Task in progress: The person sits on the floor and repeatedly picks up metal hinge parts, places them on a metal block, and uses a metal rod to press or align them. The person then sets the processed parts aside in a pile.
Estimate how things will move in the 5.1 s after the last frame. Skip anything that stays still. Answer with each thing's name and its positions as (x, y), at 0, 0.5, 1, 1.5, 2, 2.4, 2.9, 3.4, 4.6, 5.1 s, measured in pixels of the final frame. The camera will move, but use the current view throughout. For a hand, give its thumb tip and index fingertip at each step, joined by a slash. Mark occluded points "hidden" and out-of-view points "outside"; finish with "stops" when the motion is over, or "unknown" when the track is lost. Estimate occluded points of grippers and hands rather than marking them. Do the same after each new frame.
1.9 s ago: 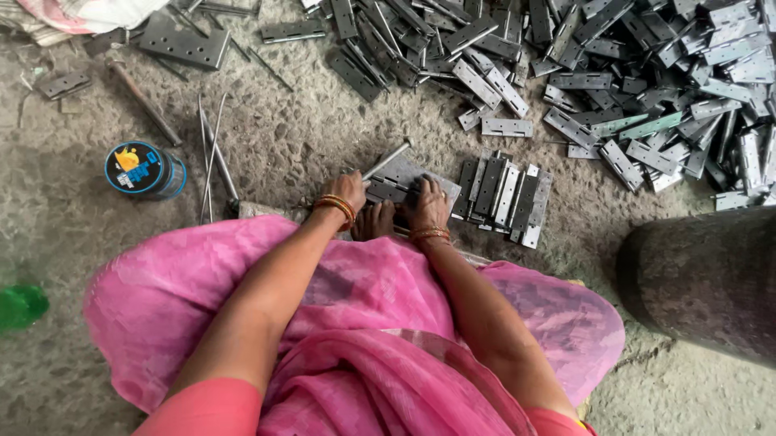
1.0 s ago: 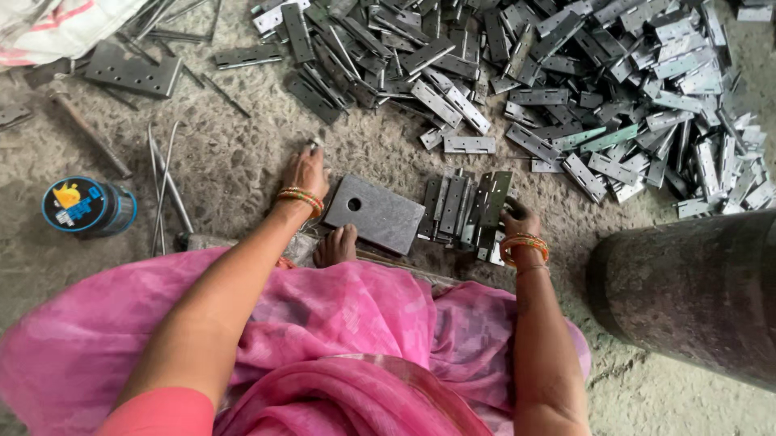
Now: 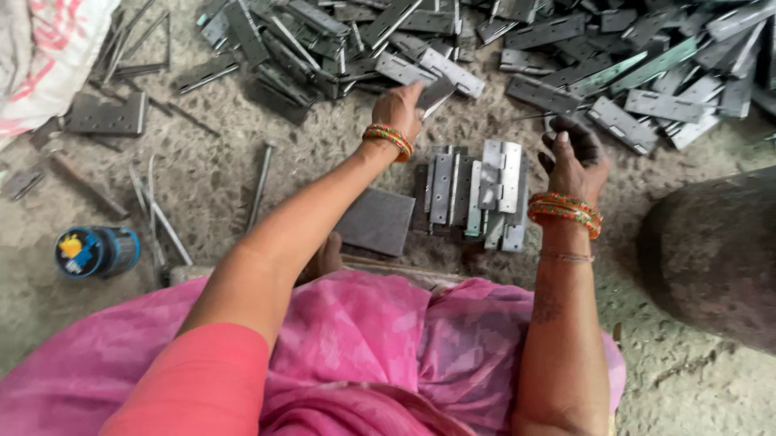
steel hinge: (435, 94) (357, 183) (390, 180) (424, 173) (413, 182) (441, 140) stops
steel hinge: (423, 109) (423, 109) (423, 109) (423, 109) (423, 109) (423, 109) (423, 109) (402, 118) (320, 183) (415, 179)
left hand: (422, 102)/(424, 86) (334, 184)/(335, 165) (370, 205)/(370, 186) (393, 196)/(395, 191) (386, 187)/(398, 188) (415, 164)/(411, 151) (413, 136)/(409, 104) (388, 148)/(385, 107) (317, 204)/(307, 190) (410, 201)/(399, 187)
right hand: (562, 131)/(559, 122) (466, 149)/(461, 140) (399, 192)/(411, 185) (409, 184)/(416, 166) (421, 187)/(421, 174) (497, 148)/(519, 126) (511, 146)/(522, 125) (521, 144)/(528, 126) (400, 188)/(391, 180) (420, 161)/(414, 158)

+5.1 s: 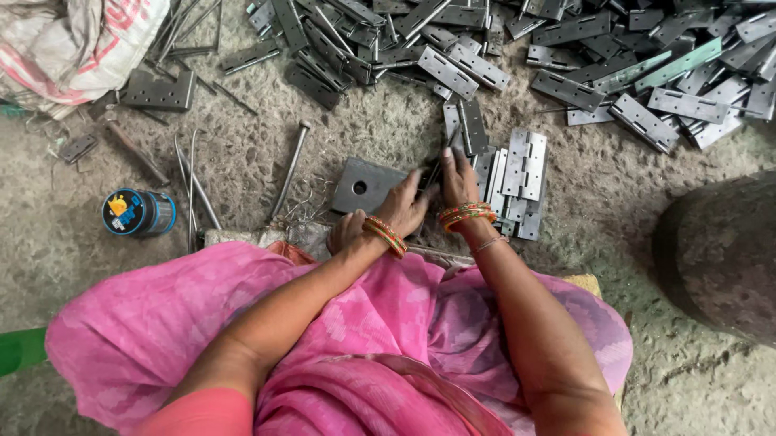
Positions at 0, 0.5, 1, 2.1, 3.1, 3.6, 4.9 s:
steel hinge: (438, 165) (437, 160) (420, 150) (371, 176) (510, 132) stops
steel hinge: (447, 73) (447, 73) (447, 73) (447, 73) (453, 91) (389, 96) (458, 149)
left hand: (431, 187)/(421, 174) (412, 170)/(409, 173) (382, 160)/(399, 161) (352, 179)/(370, 153) (432, 101)/(444, 86) (383, 112)/(382, 102) (442, 186)/(435, 166)
right hand: (443, 150)/(437, 149) (453, 154)/(447, 160) (443, 154)/(434, 146) (430, 176)/(431, 152) (528, 152)/(530, 139) (474, 148)/(469, 138) (470, 147)/(452, 158)

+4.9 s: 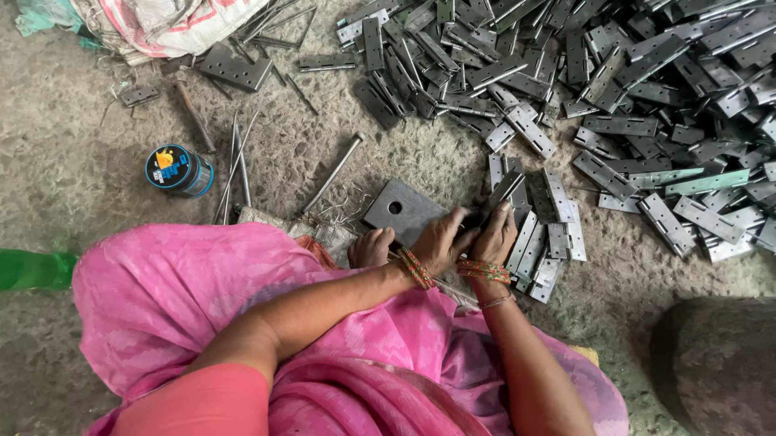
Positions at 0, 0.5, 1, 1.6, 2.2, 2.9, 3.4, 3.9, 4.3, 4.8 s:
long steel bolt rod: (332, 174) (332, 174) (332, 174) (332, 174) (332, 174) (332, 174) (340, 169) (323, 20) (441, 211) (438, 143)
steel hinge: (498, 201) (501, 196) (458, 201) (396, 189) (393, 188) (465, 218) (457, 213) stops
left hand: (474, 230)/(472, 210) (459, 210)/(467, 176) (441, 194)/(446, 195) (389, 190)/(383, 194) (380, 196)/(374, 200) (460, 197)/(459, 191) (329, 187)/(321, 174) (333, 101)/(339, 91) (412, 225)/(417, 209) (412, 190)/(417, 158)
right hand: (508, 202)/(487, 207) (512, 199)/(508, 195) (486, 197)/(477, 202) (486, 209)/(482, 200) (475, 215)/(472, 206) (458, 222)/(459, 222) (444, 217)/(447, 204) stops

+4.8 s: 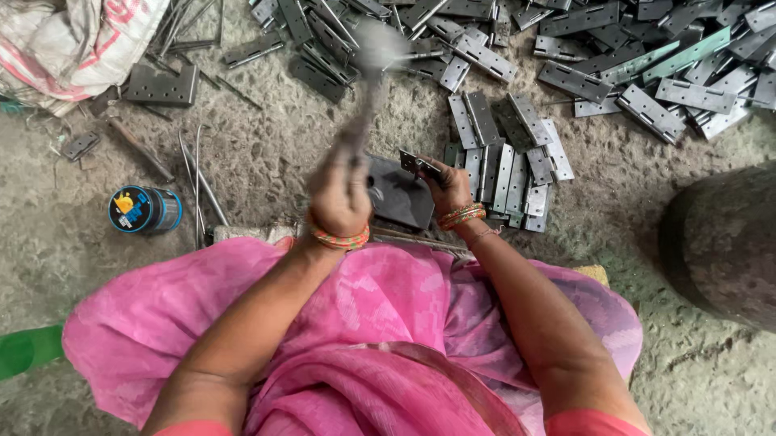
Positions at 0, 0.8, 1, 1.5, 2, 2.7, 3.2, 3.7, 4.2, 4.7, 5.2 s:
long steel bolt rod: (366, 103) (256, 153) (260, 163) (260, 163) (260, 163) (260, 163) (260, 163) (260, 163) (260, 163) (259, 144) (270, 152)
steel hinge: (421, 166) (505, 135) (498, 137) stops
steel hinge: (325, 65) (325, 65) (325, 65) (315, 60) (309, 126) (368, 140) (367, 132) (376, 121) (405, 134) (416, 137) (395, 157)
left hand: (363, 160)/(356, 124) (275, 168)/(266, 161) (309, 122)/(296, 108) (340, 75)/(313, 73) (323, 144)/(295, 126) (363, 158)/(354, 143) (373, 150)/(367, 143) (364, 152)/(350, 139) (388, 132)/(391, 130) (305, 142)/(302, 142) (292, 176)/(283, 172)
right hand: (421, 173)/(418, 158) (534, 121)/(545, 103) (539, 128)/(551, 107) (529, 135)/(533, 123) (492, 137)/(491, 127) (457, 154)/(452, 142) (451, 135)/(445, 124) (396, 98)/(388, 105) (420, 128)/(426, 123) (426, 132)/(425, 125) (394, 152)/(395, 146)

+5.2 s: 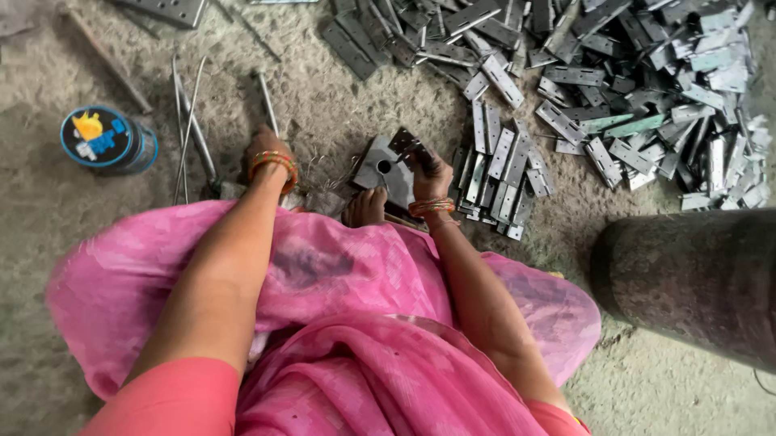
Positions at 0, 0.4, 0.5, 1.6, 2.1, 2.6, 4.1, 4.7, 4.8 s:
long steel bolt rod: (267, 109) (260, 80) (267, 32) (394, 72) (341, 7) (378, 96) (256, 127) stops
steel hinge: (412, 150) (411, 146) (410, 147) (406, 144) (403, 145) (407, 151) (511, 154) stops
steel hinge: (347, 50) (347, 50) (347, 50) (347, 50) (347, 50) (347, 50) (347, 50) (329, 36) (328, 37)
left hand: (279, 140)/(268, 134) (262, 91)/(262, 106) (264, 56)/(266, 65) (361, 127)/(357, 94) (340, 63)/(326, 23) (356, 128)/(352, 118) (362, 71)/(329, 42) (359, 74)/(325, 46) (354, 75)/(322, 45)
right hand: (407, 145)/(409, 139) (398, 138)/(402, 125) (398, 138)/(402, 125) (393, 137)/(394, 129) (393, 141)/(395, 134) (399, 145)/(402, 141) (516, 170)/(522, 158) stops

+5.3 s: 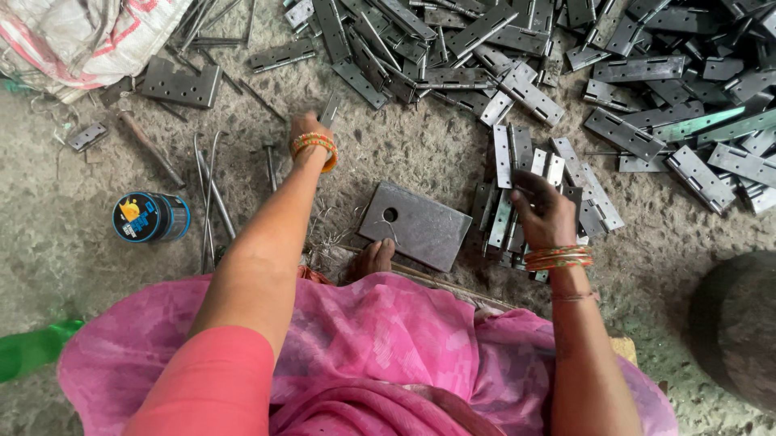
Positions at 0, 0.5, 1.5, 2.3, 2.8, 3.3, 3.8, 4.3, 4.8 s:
steel hinge: (327, 114) (326, 60) (465, 201) (463, 207) (437, 126) (379, 189) (530, 192) (538, 206) (538, 206)
left hand: (324, 126)/(315, 121) (335, 71)/(326, 62) (438, 212)/(436, 195) (429, 195)/(433, 179) (403, 143)/(405, 126) (375, 186)/(370, 193) (458, 191)/(454, 188) (376, 116)/(369, 124) (385, 99)/(374, 110)
right hand: (512, 195)/(516, 176) (447, 211)/(444, 196) (460, 182)/(451, 171) (480, 186)/(469, 195) (506, 174)/(485, 165) (458, 196)/(453, 186) (547, 172)/(553, 163) (568, 189)/(570, 177) (563, 192)/(563, 181)

